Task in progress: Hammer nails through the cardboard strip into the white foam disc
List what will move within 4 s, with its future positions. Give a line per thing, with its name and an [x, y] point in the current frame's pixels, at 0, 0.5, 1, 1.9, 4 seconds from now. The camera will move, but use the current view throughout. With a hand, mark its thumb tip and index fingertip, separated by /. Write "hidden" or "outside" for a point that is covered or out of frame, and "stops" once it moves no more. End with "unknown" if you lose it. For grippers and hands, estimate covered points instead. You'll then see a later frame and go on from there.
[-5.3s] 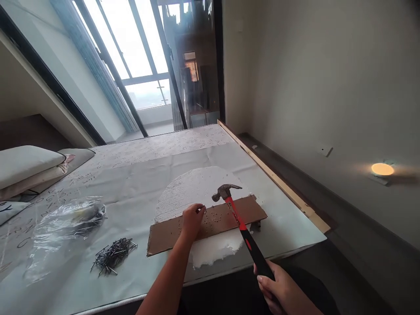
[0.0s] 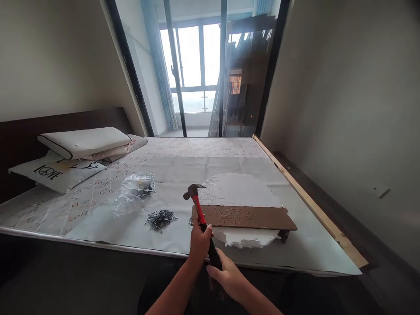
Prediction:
red and black claw hammer: [204, 227] [180, 218] stops
left hand: [209, 223]/[205, 217] [182, 214]/[181, 212] [187, 216]/[185, 215] [214, 213]/[218, 209] [210, 210]/[213, 210]
right hand: [207, 268]/[206, 260] [227, 267]/[224, 266] [230, 268]/[226, 268] [249, 210]/[248, 213] unknown

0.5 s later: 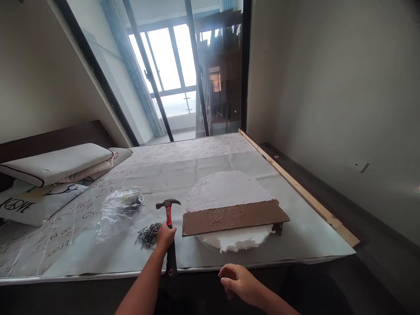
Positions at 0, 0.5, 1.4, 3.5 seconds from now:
left hand: [173, 228]/[171, 226] [179, 229]/[178, 228] [205, 222]/[208, 216] [201, 219]/[204, 218]
right hand: [222, 282]/[220, 281] [226, 282]/[223, 282] [239, 212]/[239, 215] unknown

